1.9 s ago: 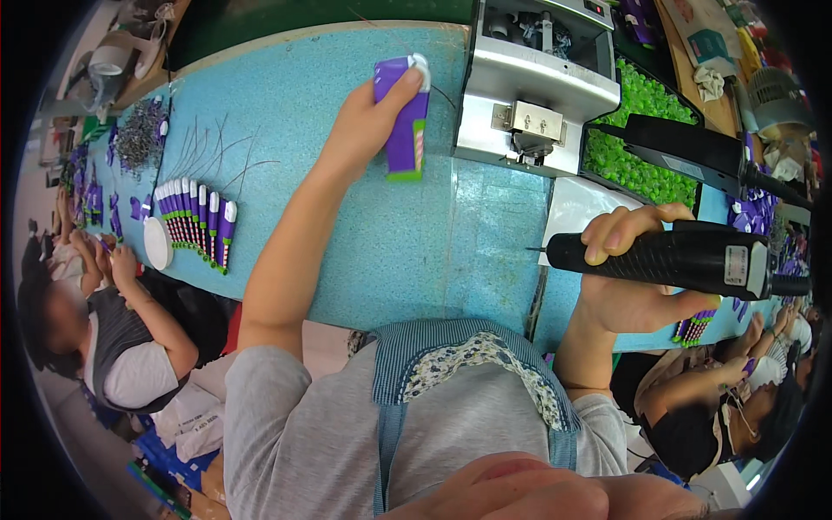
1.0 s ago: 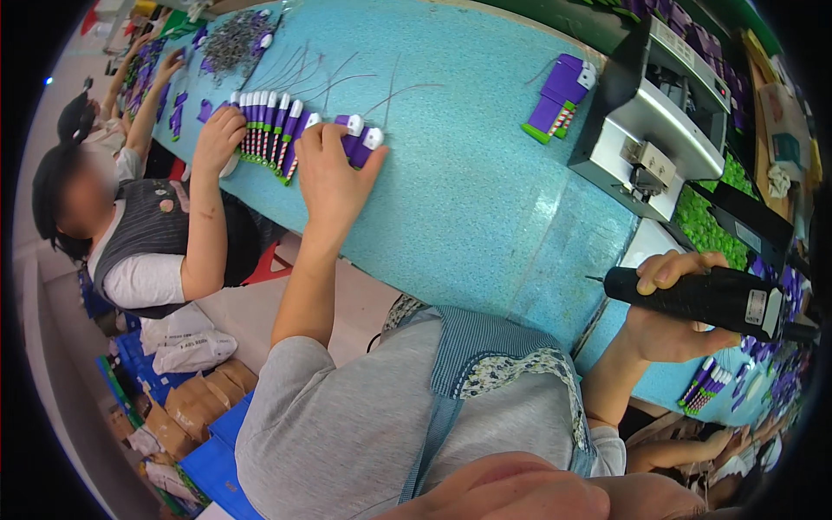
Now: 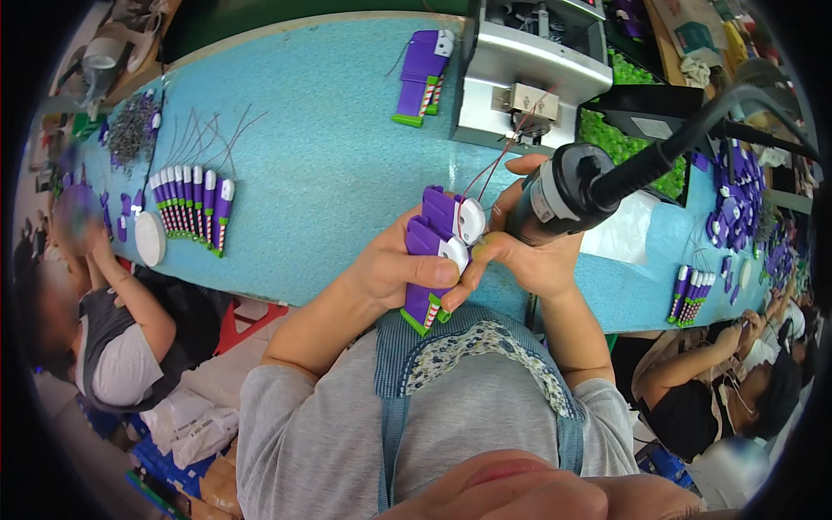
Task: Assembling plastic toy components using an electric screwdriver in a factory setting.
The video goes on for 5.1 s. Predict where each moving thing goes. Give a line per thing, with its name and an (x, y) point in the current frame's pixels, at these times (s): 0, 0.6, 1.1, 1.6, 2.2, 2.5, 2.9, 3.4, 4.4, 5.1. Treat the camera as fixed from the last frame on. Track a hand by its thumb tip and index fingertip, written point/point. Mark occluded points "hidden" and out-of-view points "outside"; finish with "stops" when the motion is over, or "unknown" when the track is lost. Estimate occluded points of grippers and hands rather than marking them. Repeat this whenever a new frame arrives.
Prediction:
black electric screwdriver: (556, 198) (659, 131) (621, 209) (655, 123) (606, 215) (624, 181) (632, 179) (600, 185) (589, 201) (579, 197)
pair of purple toy wings: (437, 253) (459, 224) (475, 234) (470, 223) (475, 223) (476, 222) (485, 235) (492, 240) (491, 238) (453, 243)
left hand: (442, 275)/(474, 228) (489, 209)/(483, 183) (508, 222)/(500, 194) (496, 202)/(489, 186) (502, 223)/(491, 187) (504, 220)/(493, 187) (515, 235)/(510, 201) (519, 243)/(515, 209) (521, 230)/(512, 213) (442, 229)/(489, 235)
right hand: (463, 256)/(508, 170) (733, 236)/(647, 52) (690, 308)/(616, 133) (759, 224)/(661, 47) (692, 320)/(607, 132) (730, 274)/(623, 87) (736, 283)/(638, 92) (696, 286)/(592, 98) (678, 317)/(579, 126) (475, 236)/(528, 154)

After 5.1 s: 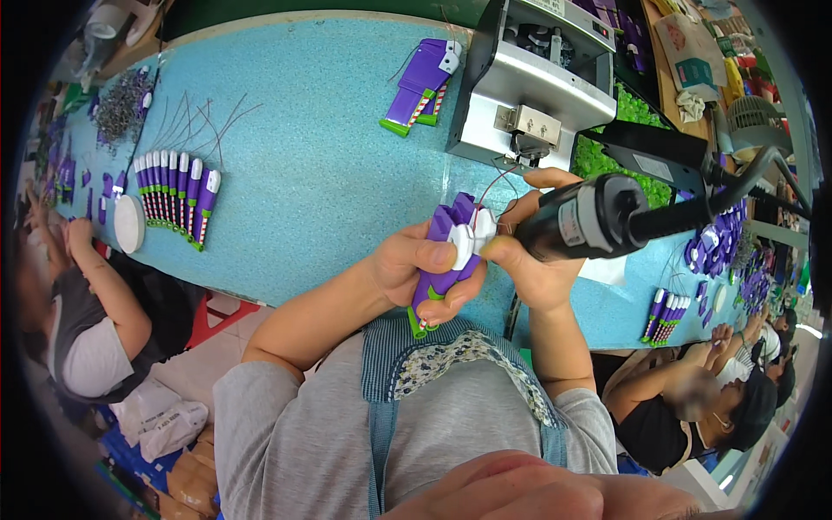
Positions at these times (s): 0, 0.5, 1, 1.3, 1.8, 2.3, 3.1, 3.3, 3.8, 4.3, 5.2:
black electric screwdriver: (575, 221) (596, 211) (593, 214) (585, 211) (631, 213) (648, 174) (632, 200) (658, 163) (606, 235) (653, 186) (600, 211)
pair of purple toy wings: (449, 257) (381, 59) (379, 75) stops
pair of purple toy wings: (200, 205) (200, 205) (200, 205) (215, 192) (282, 217) (445, 232) (461, 237) (462, 235) (462, 234) (471, 232) (476, 252)
left hand: (440, 243)/(483, 252) (409, 28)/(374, 47) (245, 144)/(226, 130) (220, 184)/(207, 188) (300, 206)/(256, 169) (477, 219)/(471, 197) (494, 221)/(487, 208) (496, 216)/(487, 207) (492, 230)/(484, 200) (497, 220)/(487, 195) (508, 252)/(499, 222)
right hand: (470, 252)/(529, 175) (525, 231)/(569, 162) (562, 219)/(585, 153) (563, 213)/(575, 146) (644, 237)/(627, 142) (727, 271)/(657, 92) (711, 310)/(645, 126) (750, 261)/(691, 97) (673, 342)/(616, 161) (744, 297)/(686, 103) (675, 317)/(608, 126)

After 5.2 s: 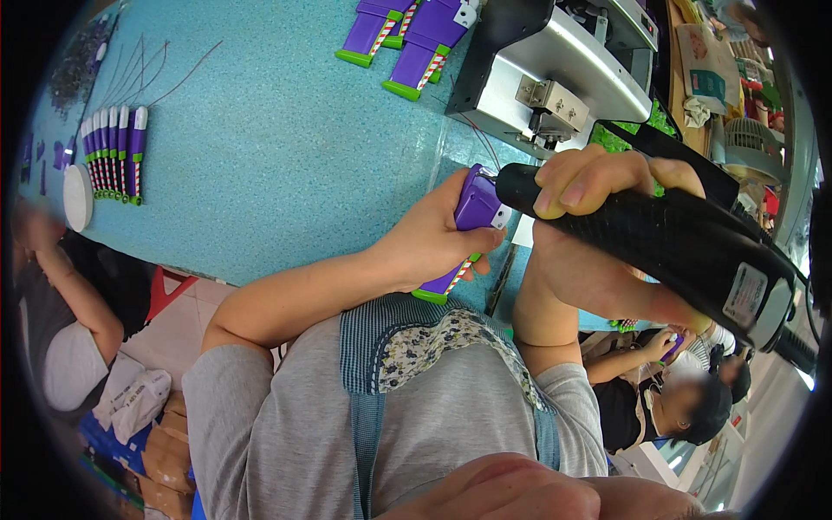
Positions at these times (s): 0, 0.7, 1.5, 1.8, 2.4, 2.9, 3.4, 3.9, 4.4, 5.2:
black electric screwdriver: (646, 237) (695, 226) (636, 268) (658, 286) (646, 258) (638, 249) (626, 254) (673, 244) (683, 253) (677, 236)
pair of purple toy wings: (465, 230) (470, 220) (465, 226) (454, 218) outside outside stops
pair of purple toy wings: (133, 155) (133, 155) (133, 155) (133, 155) (133, 155) (133, 155) (195, 139) (238, 167) (441, 216) (460, 214)
left hand: (506, 238)/(495, 201) (507, 224)/(494, 199) (503, 230)/(492, 202) (498, 217)/(487, 196) outside (218, 70)/(193, 57) (218, 126)/(190, 116) (275, 177)/(254, 140) (479, 203)/(473, 167) (499, 204)/(491, 175)
right hand: (690, 351)/(682, 154) (740, 334)/(744, 167) (679, 376)/(678, 199) (706, 388)/(726, 233) (681, 308)/(661, 211) (684, 296)/(659, 194) (680, 305)/(647, 194) (718, 320)/(710, 185) (716, 364)/(736, 188) (725, 349)/(724, 169)

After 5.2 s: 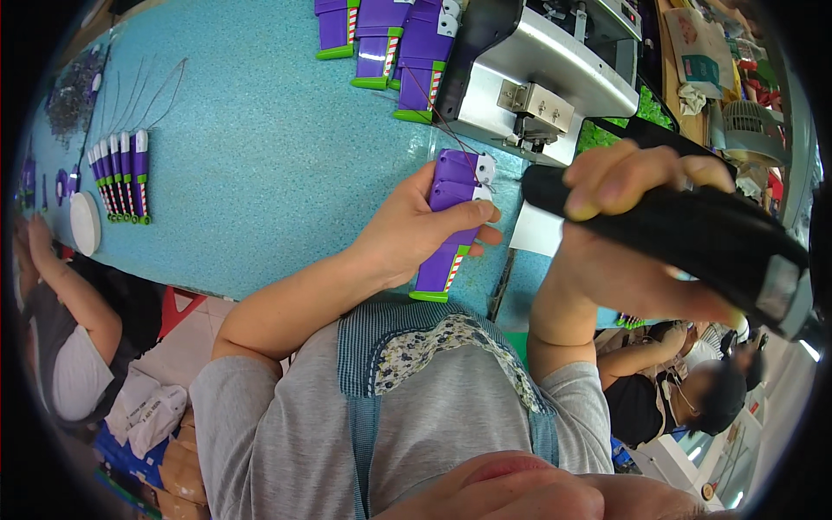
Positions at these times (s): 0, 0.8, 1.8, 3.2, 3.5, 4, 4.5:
black electric screwdriver: (666, 234) (628, 261) (635, 242) (631, 272) (676, 277) (638, 249) (618, 234)
pair of purple toy wings: (452, 224) (445, 220) (466, 241) (460, 236) (412, 225) outside (406, 43)
left hand: (490, 211)/(482, 182) (480, 217)/(465, 176) (501, 246)/(493, 206) (498, 233)/(488, 210) (404, 182)/(451, 196) outside (137, 150)/(126, 153)
right hand: (724, 347)/(710, 160) (675, 369)/(655, 186) (686, 354)/(660, 161) (673, 384)/(657, 201) (724, 360)/(733, 225) (685, 306)/(652, 195) (682, 281)/(632, 170)

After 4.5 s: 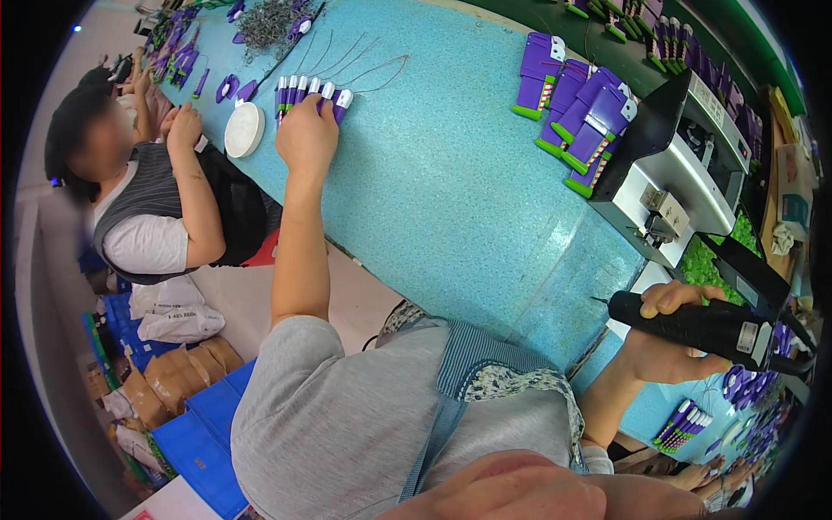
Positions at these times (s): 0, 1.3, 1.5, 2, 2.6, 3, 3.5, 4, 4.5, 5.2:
black electric screwdriver: (692, 325) (715, 329) (707, 331) (746, 287) (700, 327) (731, 301) (706, 308) (710, 305) (705, 326) (718, 351)
pair of purple toy wings: (330, 110) (567, 287) (571, 289) (574, 282) (572, 275) (576, 280) (579, 297) (578, 299) (579, 295) (571, 291)
left hand: (330, 104)/(318, 101) (597, 290)/(598, 264) (599, 293)/(601, 266) (605, 281)/(601, 259) (597, 285)/(597, 247) (600, 287)/(600, 253) (603, 314)/(609, 280) (609, 311)/(607, 286) (609, 301)/(604, 282) (608, 294)/(601, 285)
right hand: (727, 376)/(714, 276) (725, 427)/(740, 273) (710, 430)/(727, 280) (775, 392)/(786, 245) (712, 428)/(727, 273) (757, 415)/(771, 246) (721, 415)/(734, 249) (737, 414)/(743, 244) (720, 435)/(739, 267) (743, 445)/(769, 300)

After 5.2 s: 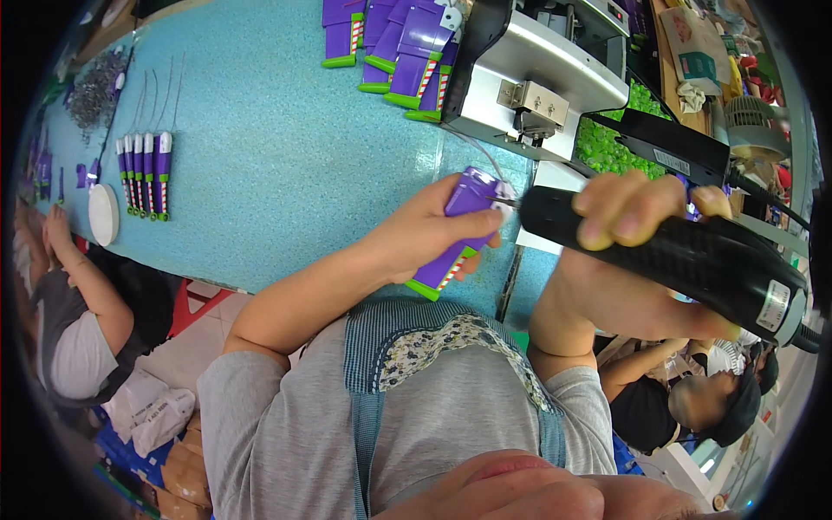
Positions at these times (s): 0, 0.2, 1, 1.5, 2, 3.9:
black electric screwdriver: (663, 255) (678, 265) (644, 237) (632, 228) (688, 199) (662, 186)
pair of purple toy wings: (459, 231) (412, 211) (361, 47) stops
pair of purple toy wings: (157, 175) (157, 175) (157, 175) (190, 173) (270, 186) (456, 213)
left hand: (503, 218)/(494, 209) (413, 173)/(446, 188) (241, 61)/(229, 56) (204, 145)/(177, 146) (303, 178)/(287, 156) (486, 214)/(480, 169)
right hand: (734, 350)/(718, 182) (725, 345)/(719, 216) (701, 283)/(659, 184) (706, 275)/(644, 165) (747, 296)/(722, 139) (733, 290)/(687, 122)

